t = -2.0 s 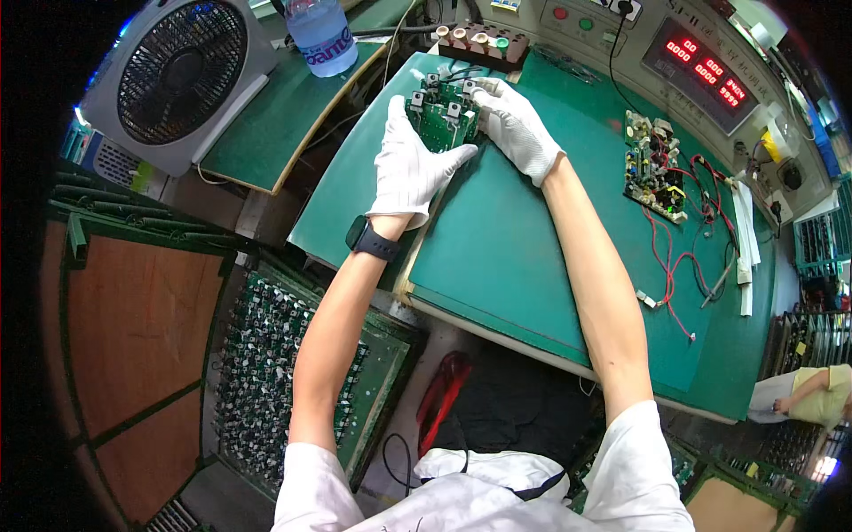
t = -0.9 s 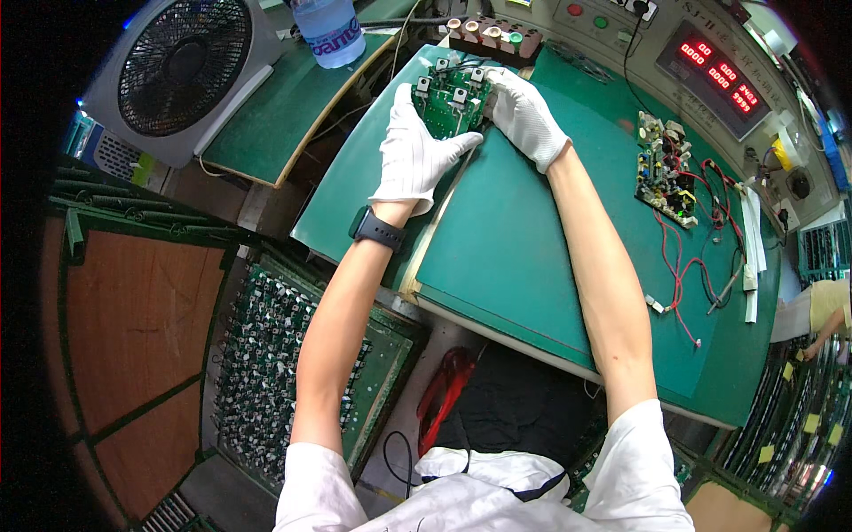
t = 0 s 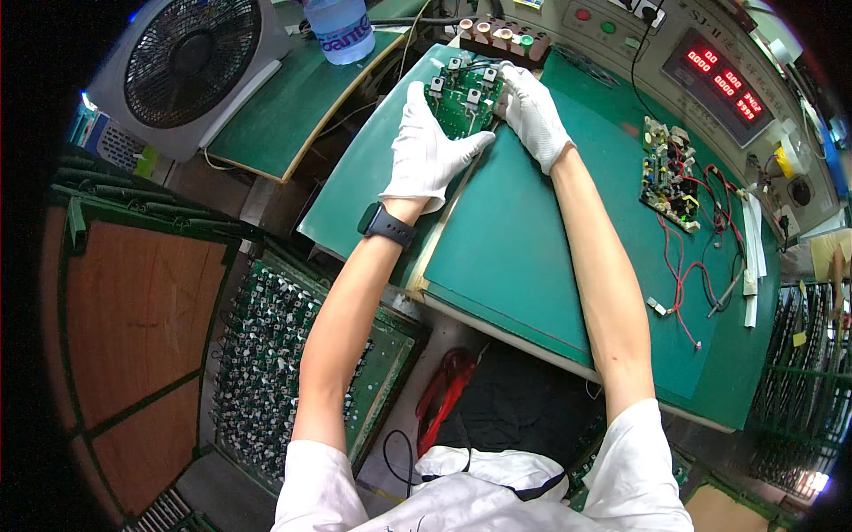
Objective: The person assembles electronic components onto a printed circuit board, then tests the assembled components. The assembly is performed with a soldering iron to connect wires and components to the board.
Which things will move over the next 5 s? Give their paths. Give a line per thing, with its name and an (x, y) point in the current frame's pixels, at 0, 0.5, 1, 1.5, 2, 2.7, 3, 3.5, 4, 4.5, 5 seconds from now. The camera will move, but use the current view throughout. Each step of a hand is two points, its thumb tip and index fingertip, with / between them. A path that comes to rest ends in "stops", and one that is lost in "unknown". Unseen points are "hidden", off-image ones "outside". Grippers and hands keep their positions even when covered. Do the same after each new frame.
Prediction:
small green circuit board with red capacitors: hidden hidden hidden outside outside outside (712, 517) (648, 276) (629, 272) stops
white plug with red and black wires: (656, 307) (656, 307) (656, 307) (656, 307) (656, 307) (656, 307) (656, 307) (656, 307) (652, 300) (655, 287) (631, 273)
left hand: (489, 140)/(417, 81) (485, 137)/(398, 79) (598, 415)/(615, 418) (709, 423)/(741, 417) (708, 399)/(740, 398) (693, 499)/(679, 493) (706, 467)/(704, 468) (609, 227)/(614, 203) (582, 237)/(595, 212) (599, 250)/(625, 246) (603, 255)/(627, 249)
right hand: (503, 70)/(487, 68) (624, 69)/(606, 62) (581, 440)/(595, 427) (613, 507)/(612, 508) outside outside (671, 504)/(682, 502) (658, 409)/(676, 398) (651, 307)/(659, 296) (654, 300)/(660, 290) (637, 286)/(646, 283)

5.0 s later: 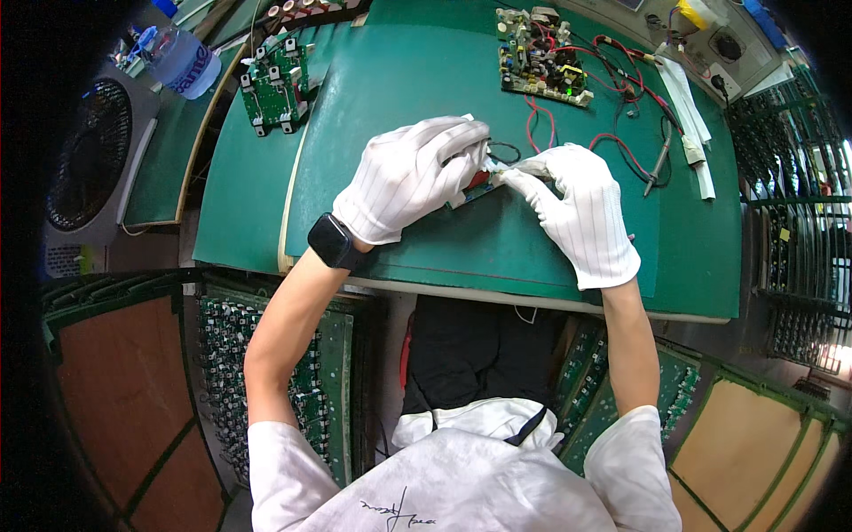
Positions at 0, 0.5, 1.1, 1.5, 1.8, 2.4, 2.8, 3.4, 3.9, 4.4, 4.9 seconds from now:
small green circuit board with red capacitors: (469, 174) (465, 170) (467, 171) (460, 152) (487, 143) stops
white plug with red and black wires: (499, 170) (498, 168) (494, 159) (516, 170) stops
red test lead with small connector: (603, 136) (603, 136) (603, 136) (603, 136) (603, 136) (574, 181) (478, 79) (450, 80) (434, 72) (446, 73) (425, 76)
gray pen-shaped probe with black cable: (659, 164) (659, 164) (659, 164) (659, 164) (659, 164) (644, 160) (670, 132) (588, 113) (574, 113) (572, 116) (548, 119)
left hand: (461, 163)/(479, 144) (464, 161)/(476, 136) (470, 168)/(485, 140) (452, 179)/(432, 97) (450, 169)/(473, 74) (651, 219)/(648, 231) (477, 188)/(473, 176) (454, 129)/(451, 110) (438, 119)/(440, 100) (448, 130)/(447, 112) (444, 146)/(431, 133)
right hand: (511, 182)/(526, 176) (518, 182)/(526, 172) (501, 171)/(514, 165) (645, 176)/(654, 172) (660, 184)/(662, 190) (632, 141)/(639, 160) (670, 115)/(651, 115) (585, 99)/(574, 103) (572, 102)/(560, 102) (571, 103)/(559, 103) (536, 122)/(524, 114)

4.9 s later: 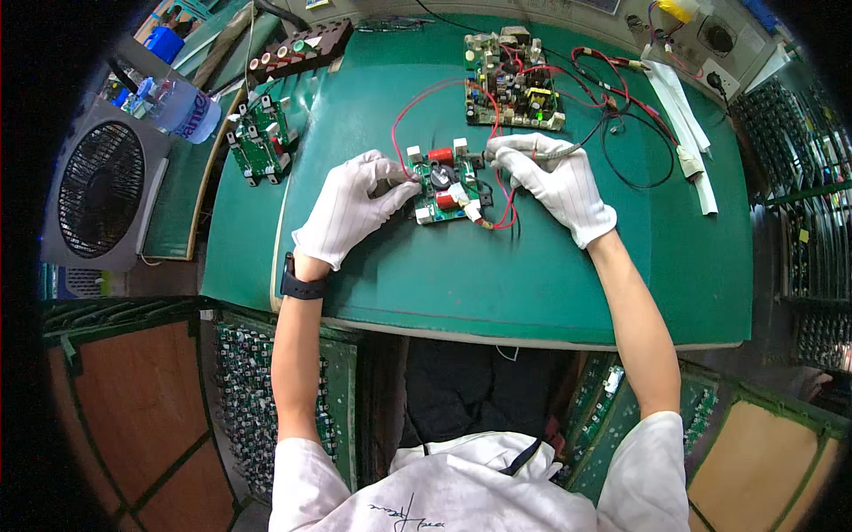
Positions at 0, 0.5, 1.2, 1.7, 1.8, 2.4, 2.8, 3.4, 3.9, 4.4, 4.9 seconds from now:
red test lead with small connector: (398, 120) (412, 133) (412, 130) (396, 136) (398, 137) (412, 144) (405, 129) (401, 145) (406, 158) (402, 151) (391, 146)
gray pen-shaped probe with black cable: (513, 156) (515, 173) (515, 169) (527, 171) (531, 171) (534, 181) (543, 148) (432, 114) (433, 130) (432, 121) (443, 109)
left hand: (412, 194)/(399, 182) (420, 207)/(413, 196) (420, 205)/(412, 194) (410, 196)/(401, 186) (411, 197)/(402, 184) (418, 203)/(410, 196) (411, 193)/(394, 190) (414, 197)/(404, 185) (418, 206)/(408, 197) (415, 200)/(405, 190) (410, 195)/(395, 192)
right hand: (502, 160)/(492, 151) (506, 173)/(498, 167) (505, 169)/(496, 163) (505, 173)/(493, 178) (505, 175)/(493, 179) (507, 180)/(498, 183) (525, 145)/(510, 155) (428, 149)/(408, 134) (430, 160)/(419, 148) (427, 153)/(414, 144) (423, 148)/(416, 130)

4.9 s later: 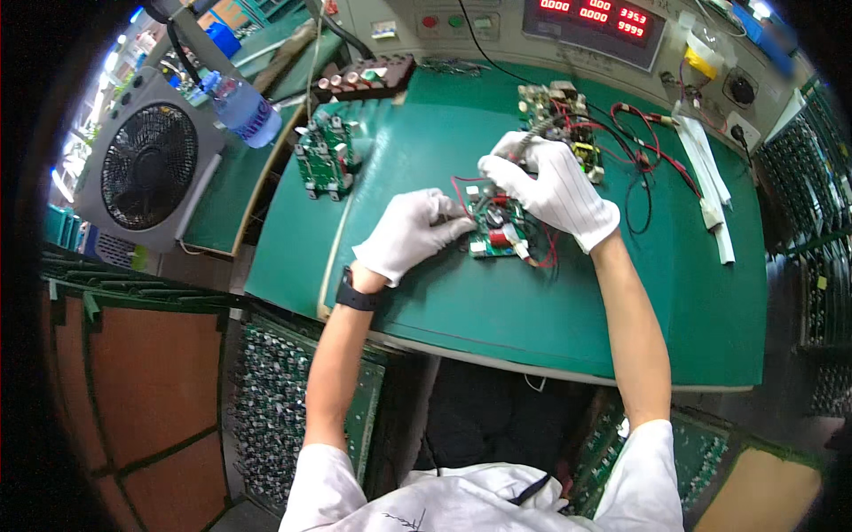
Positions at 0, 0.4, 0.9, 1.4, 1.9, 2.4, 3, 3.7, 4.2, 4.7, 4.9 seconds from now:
gray pen-shaped probe with black cable: (514, 156) (490, 189) (485, 197) (488, 191) stops
right hand: (490, 186)/(486, 170) (473, 212)/(481, 201) (473, 225)/(485, 215) (478, 226)/(480, 215) (475, 224)/(482, 212) (475, 222)/(482, 213) (474, 225)/(484, 212) (473, 225)/(484, 213) (474, 222)/(489, 210) (483, 232)/(473, 210) (477, 228)/(469, 204)

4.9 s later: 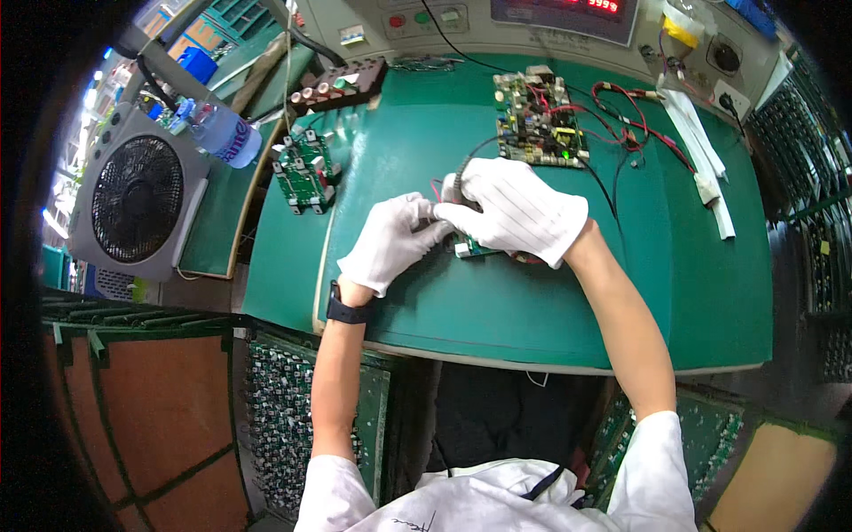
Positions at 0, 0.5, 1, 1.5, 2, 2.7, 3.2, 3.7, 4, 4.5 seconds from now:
small green circuit board with red capacitors: (475, 237) (475, 237) (475, 237) (475, 237) (475, 237) (475, 237) (486, 225) (479, 225) (477, 224) (451, 214)
white plug with red and black wires: hidden hidden hidden hidden hidden (503, 248) (505, 226) (541, 234) (550, 247) (564, 268)
red test lead with small connector: (434, 185) (430, 186) (437, 192) (437, 189) (441, 196) (614, 288) stops
gray pen-shaped probe with black cable: (457, 188) (457, 185) (460, 192) (462, 190) (465, 197) (647, 216) stops
left hand: (446, 225)/(432, 223) (449, 226)/(426, 225) (449, 231)/(427, 233) (450, 229)/(428, 229) (454, 234)/(437, 231) (577, 319)/(584, 308) (486, 224)/(493, 209) (487, 223)/(494, 209) (433, 216)/(443, 169) (430, 241)/(405, 170)
right hand: (456, 228)/(445, 204) (448, 224)/(460, 205) (454, 228)/(462, 208) (460, 224)/(452, 207) (456, 225)/(458, 214) (663, 193)/(670, 206) (507, 228)/(511, 214) (548, 246)/(551, 236) (532, 257)/(543, 227) (460, 176)/(455, 179)

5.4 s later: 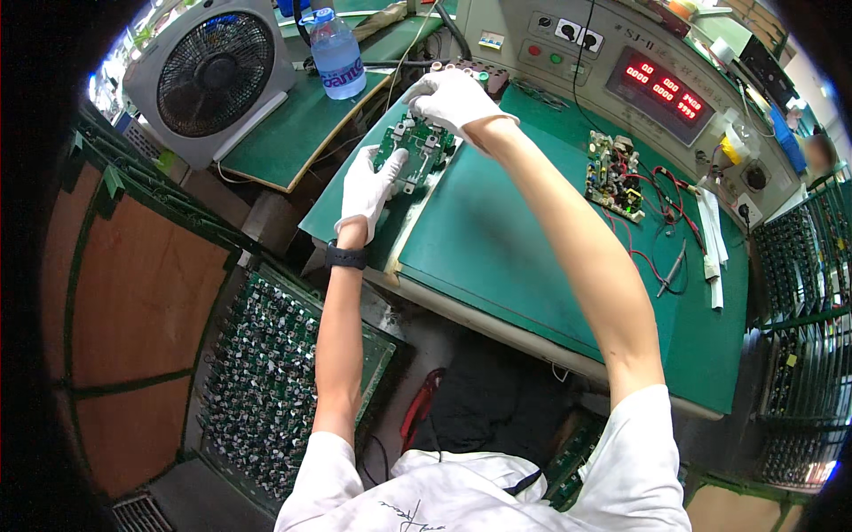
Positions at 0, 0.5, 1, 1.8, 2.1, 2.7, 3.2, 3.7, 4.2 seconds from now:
small green circuit board with red capacitors: hidden hidden hidden outside (626, 519) outside outside (639, 469) (567, 260)
left hand: (403, 153)/(391, 155) (429, 173)/(388, 131) (422, 168)/(382, 128) (535, 276)/(539, 254) (519, 241)/(522, 216) (507, 246)/(515, 231) (530, 270)/(539, 255) (567, 296)/(569, 283) (541, 219)/(556, 213)
right hand: (411, 107)/(403, 103) (416, 99)/(417, 97) (529, 319)/(526, 303) (593, 523)/(592, 525) (627, 520)/(613, 529) outside outside (632, 485)/(643, 473) (590, 309)/(587, 279)

